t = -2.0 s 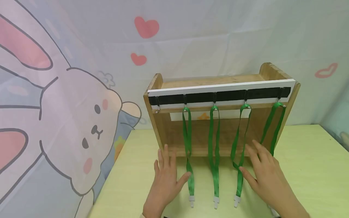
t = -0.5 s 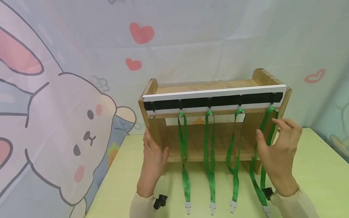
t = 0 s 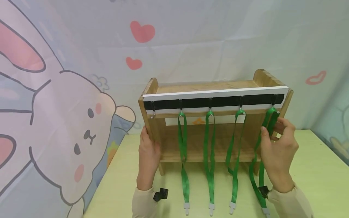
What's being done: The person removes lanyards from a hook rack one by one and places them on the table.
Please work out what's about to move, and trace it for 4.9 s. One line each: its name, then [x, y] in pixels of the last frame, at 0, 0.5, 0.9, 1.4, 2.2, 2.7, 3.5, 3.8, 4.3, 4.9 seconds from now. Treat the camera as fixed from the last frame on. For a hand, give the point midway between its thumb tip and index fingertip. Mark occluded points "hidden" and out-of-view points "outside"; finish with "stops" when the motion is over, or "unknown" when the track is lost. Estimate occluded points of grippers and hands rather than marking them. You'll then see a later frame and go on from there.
green lanyard with white clip: [259, 159] [258, 160] [261, 160] [264, 165] [258, 169] [255, 176] [254, 183] [255, 186] [255, 188] [254, 189]
right hand: [263, 122] [260, 123] [262, 122] [267, 125] [258, 143] [249, 154] [245, 168] [246, 171] stops

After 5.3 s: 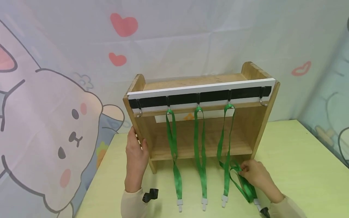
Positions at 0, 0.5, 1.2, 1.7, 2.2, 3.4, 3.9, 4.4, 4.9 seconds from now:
green lanyard with white clip: [225, 154] [225, 154] [225, 154] [225, 154] [225, 154] [224, 155] [226, 157] [227, 164] [224, 169]
right hand: [234, 169] [236, 167] [236, 154] [235, 130] [234, 116] [225, 113] [227, 115] [226, 131] [221, 143]

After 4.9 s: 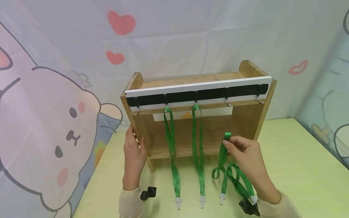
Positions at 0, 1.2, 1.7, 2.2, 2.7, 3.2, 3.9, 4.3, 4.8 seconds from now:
green lanyard with white clip: [221, 167] [222, 174] [220, 178] [220, 182] [218, 183] [218, 183] [211, 190] stops
right hand: [219, 141] [218, 151] [215, 156] [214, 162] [215, 166] [216, 167] [218, 162] [214, 156] [208, 142]

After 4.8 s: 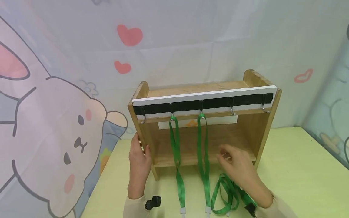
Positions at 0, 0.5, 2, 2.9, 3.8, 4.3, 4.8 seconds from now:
green lanyard with white clip: [204, 165] [204, 165] [203, 165] [204, 176] [200, 184] [200, 185] [201, 189]
right hand: [213, 150] [206, 136] [197, 132] [194, 150] [194, 169] [196, 169] [194, 172]

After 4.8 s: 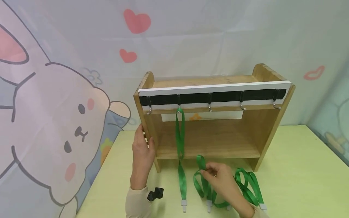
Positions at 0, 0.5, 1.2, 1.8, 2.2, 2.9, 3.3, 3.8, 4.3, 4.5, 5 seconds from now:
green lanyard with white clip: [203, 183] [202, 185] [202, 188] [200, 188] [200, 187] [197, 190] stops
right hand: [198, 167] [198, 169] [197, 172] [198, 173] [199, 172] [201, 166] [199, 158] [192, 140] [183, 133] [180, 130] [177, 124]

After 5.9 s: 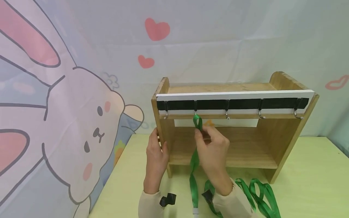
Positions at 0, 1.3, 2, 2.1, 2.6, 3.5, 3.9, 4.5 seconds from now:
green lanyard with white clip: [194, 165] [192, 181] [194, 185] [194, 186] [190, 189] [189, 192] stops
right hand: [195, 129] [192, 159] [193, 164] [192, 165] [188, 170] [187, 180] [188, 177] [188, 176]

